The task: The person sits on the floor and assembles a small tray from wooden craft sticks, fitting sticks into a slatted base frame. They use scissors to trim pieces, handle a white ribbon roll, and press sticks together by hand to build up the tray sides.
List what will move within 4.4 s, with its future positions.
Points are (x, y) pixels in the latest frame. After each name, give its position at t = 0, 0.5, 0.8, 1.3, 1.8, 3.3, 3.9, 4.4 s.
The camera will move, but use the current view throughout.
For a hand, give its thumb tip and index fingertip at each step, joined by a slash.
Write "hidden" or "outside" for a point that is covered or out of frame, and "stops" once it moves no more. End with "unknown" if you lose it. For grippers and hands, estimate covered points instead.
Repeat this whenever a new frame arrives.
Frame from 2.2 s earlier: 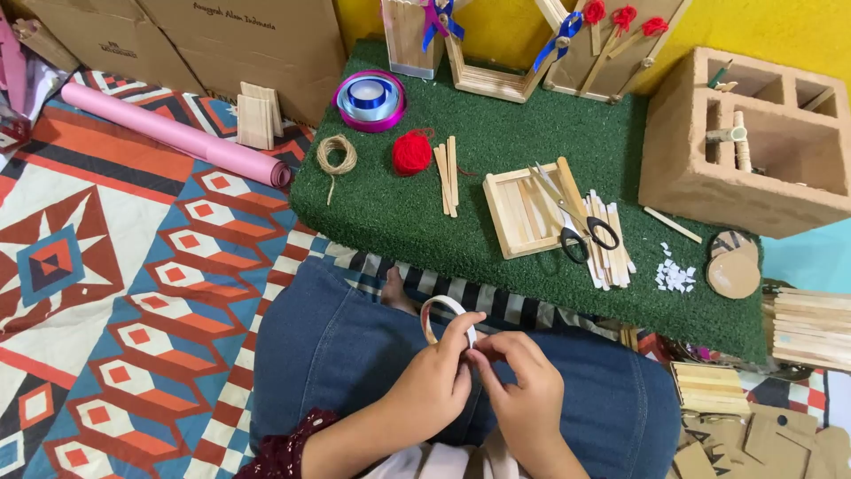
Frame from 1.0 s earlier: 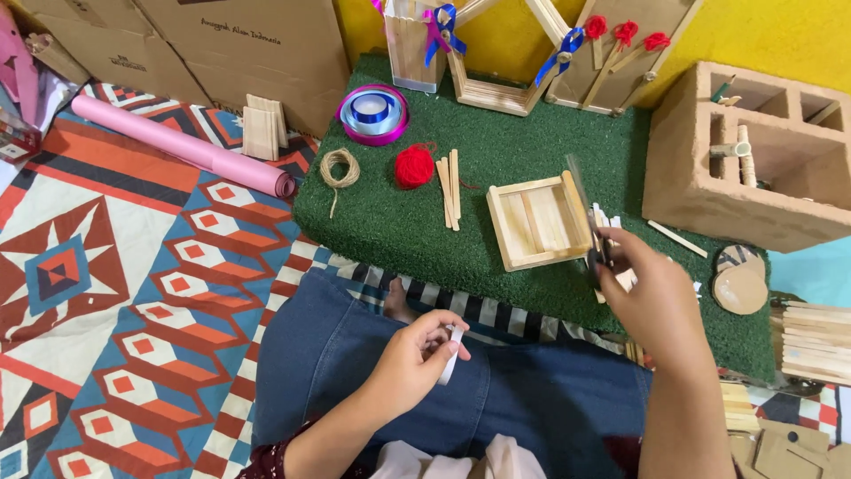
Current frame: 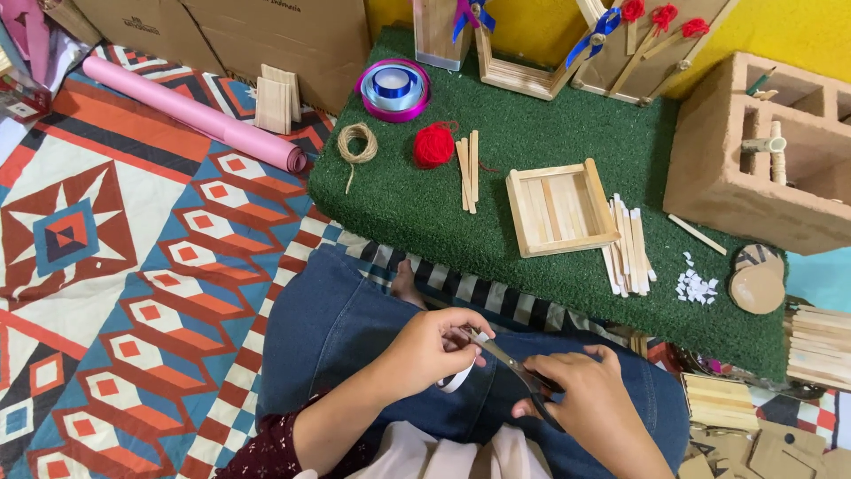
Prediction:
white tape roll: (456, 365) (460, 369) (459, 370) (441, 372) (437, 359) (409, 306) (418, 314) (424, 314)
black-handled scissors: (519, 373) (520, 374) (520, 374) (541, 338) (568, 209) stops
wooden craft stick: (464, 174) (464, 174) (464, 174) hidden hidden (471, 176) (467, 184) (480, 198)
wooden craft stick: hidden hidden hidden hidden hidden hidden (468, 185) (485, 197)
left hand: (472, 356)/(491, 342) (478, 369)/(495, 341) (476, 367)/(488, 351) (443, 377)/(472, 346) (441, 361)/(464, 315) (418, 309)/(418, 257) (428, 316)/(439, 273) (435, 316)/(448, 276)
right hand: (512, 421)/(525, 373) (514, 424)/(527, 377) (515, 426)/(530, 387) (530, 386)/(550, 338) (570, 244)/(589, 235) (489, 204)/(489, 192) (483, 215)/(493, 200) (492, 225)/(499, 210)

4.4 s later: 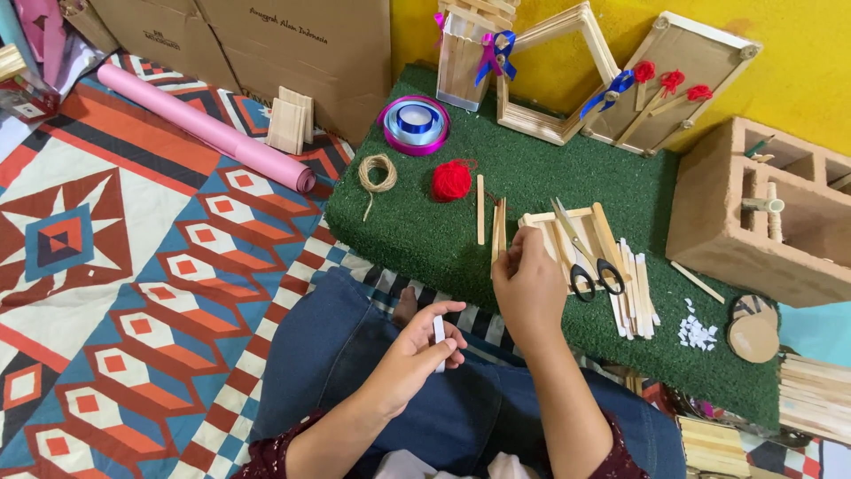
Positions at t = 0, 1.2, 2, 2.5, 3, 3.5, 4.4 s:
white tape roll: (439, 343) (441, 345) (430, 327) (491, 375) (496, 377) (497, 388) (497, 379)
wooden craft stick: (500, 233) (491, 235) (444, 329) (506, 402) stops
left hand: (450, 346)/(463, 306) (453, 348)/(465, 308) (451, 331)/(451, 310) (511, 398)/(522, 354) (509, 414)/(524, 394) (506, 421)/(520, 401) (507, 421)/(520, 396)
right hand: (508, 259)/(517, 245) (498, 276)/(506, 252) (464, 395)/(460, 361) (560, 384)/(566, 374) (555, 405)/(555, 372) (550, 412)/(545, 398) (536, 403)/(539, 393)

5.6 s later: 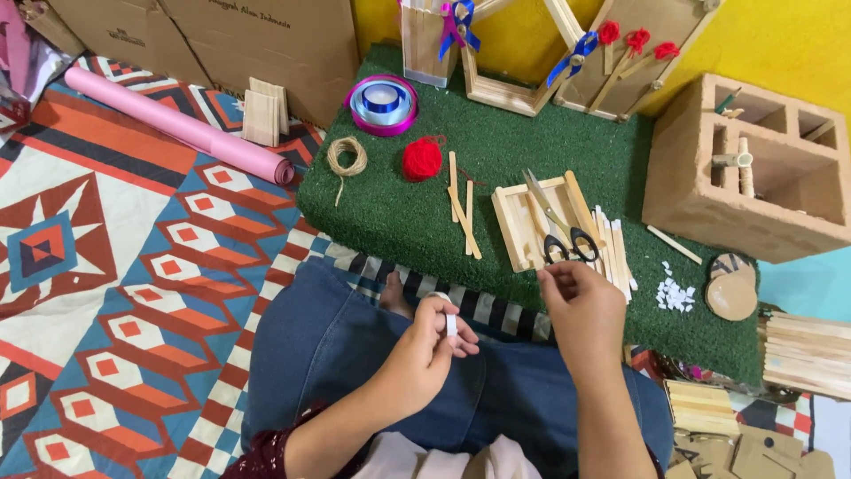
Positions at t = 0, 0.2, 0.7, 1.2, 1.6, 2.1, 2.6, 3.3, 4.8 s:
white tape roll: (444, 319) (441, 317) (439, 312) (452, 332) (457, 341) (453, 350) (454, 345) (453, 367) (450, 352)
black-handled scissors: (556, 221) (556, 221) (556, 221) (550, 220) (548, 224) (566, 345) (510, 372) (506, 385) (558, 219)
left hand: (451, 342)/(456, 313) (452, 341)/(457, 327) (455, 355)/(461, 299) (454, 344)/(461, 323) (452, 354)/(462, 329) (455, 350)/(466, 322) (451, 361)/(465, 337) (458, 388)/(476, 362) (446, 361)/(458, 319)
right hand: (545, 277)/(549, 277) (541, 270)/(552, 262) (462, 343)/(467, 331) (562, 261)/(569, 239) (562, 260)/(571, 234) (564, 382)/(553, 341) (494, 436)/(514, 380) (495, 439)/(513, 391) (566, 255)/(576, 230)

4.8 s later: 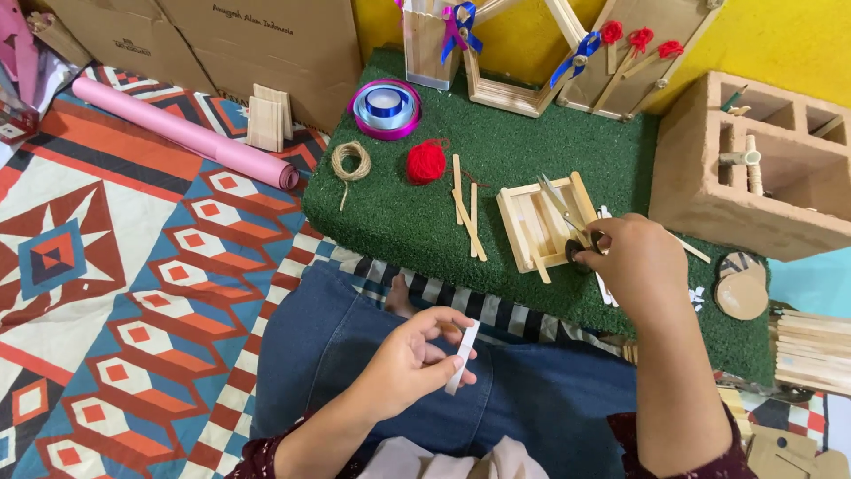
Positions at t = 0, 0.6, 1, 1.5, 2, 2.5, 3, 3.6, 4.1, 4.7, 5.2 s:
white tape roll: (461, 358) (469, 355) (453, 353) (461, 356) (463, 346) (466, 327) (472, 332) (471, 335) (471, 324) (474, 340) (463, 335)
wooden craft stick: (536, 251) (536, 251) (541, 250) (539, 247) (463, 327) (465, 352) (469, 361) (471, 367) (465, 350) (645, 270) (636, 262)
left hand: (458, 367)/(470, 324) (466, 360)/(475, 310) (457, 342)/(464, 300) (471, 350)/(483, 317) (470, 331)/(487, 313) (476, 356)/(494, 343) (480, 369)/(500, 357) (483, 373)/(503, 365) (471, 355)/(489, 347) (472, 367)/(476, 333) (459, 357)/(470, 347)
right hand: (580, 261)/(589, 235) (482, 332)/(482, 316) (552, 285)/(556, 261) (572, 268)/(570, 260) (502, 352)/(511, 338) (516, 359)/(516, 359) (517, 364)/(520, 363) (514, 362)/(519, 362) (528, 349)/(538, 327) (654, 308)/(662, 308) (632, 302)/(634, 300)

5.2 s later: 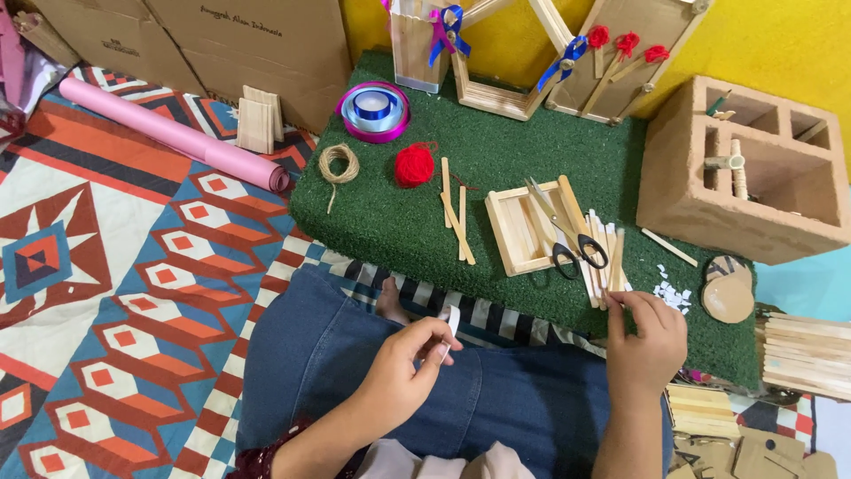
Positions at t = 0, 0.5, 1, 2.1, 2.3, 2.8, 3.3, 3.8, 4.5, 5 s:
white tape roll: (447, 334) (425, 326) (416, 322) (450, 319) (450, 325) (465, 327) (471, 345) (470, 358) (459, 342) (463, 334)
black-handled scissors: (562, 230) (562, 230) (562, 230) (559, 276) (526, 321) (527, 355) (518, 362) (525, 351) (550, 231) (545, 234)
left hand: (443, 356)/(453, 346) (419, 339)/(422, 314) (413, 328)/(417, 308) (449, 324)/(452, 293) (457, 325)/(464, 293) (468, 348)/(479, 317) (473, 365)/(485, 341) (473, 375)/(480, 361) (461, 349)/(471, 309) (470, 335)/(472, 287)
right hand: (614, 300)/(616, 298) (572, 286)/(574, 282) (467, 261)/(474, 259) (568, 310)/(557, 258) (537, 356)/(522, 307) (517, 420)/(536, 350) (543, 402)/(528, 358) (518, 409)/(540, 337) (532, 262)/(576, 245) (479, 303)/(483, 288)

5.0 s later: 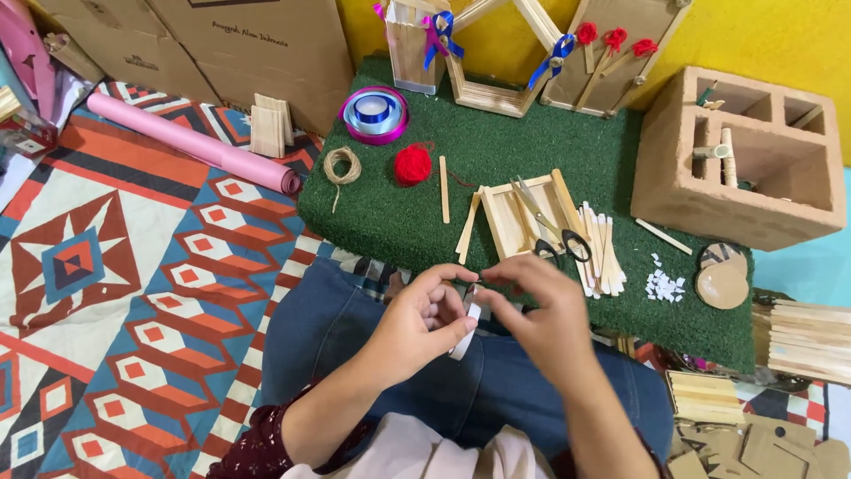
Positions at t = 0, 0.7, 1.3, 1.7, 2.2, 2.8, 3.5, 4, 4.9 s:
white tape roll: (465, 325) (426, 324) (426, 300) (431, 319) (429, 320) (430, 322) (422, 305) (422, 298) (412, 288)
wooden craft stick: (468, 230) (474, 233) (444, 288) (464, 327) (460, 332) (463, 333) (448, 308) (475, 249) (472, 245)
left hand: (472, 325)/(473, 280) (431, 313)/(440, 275) (445, 303)/(445, 275) (455, 361)/(470, 324) (453, 366)/(466, 325) (455, 368)/(469, 327) (447, 318)/(445, 286) (434, 314)/(437, 288) (440, 321)/(439, 276)
right hand: (478, 293)/(481, 279) (475, 273)/(462, 255) (441, 367)/(445, 350) (499, 320)/(494, 310) (489, 317)/(489, 315) (491, 318)/(488, 314) (450, 354)/(459, 317) (473, 284)/(473, 278) (443, 314)/(444, 296)

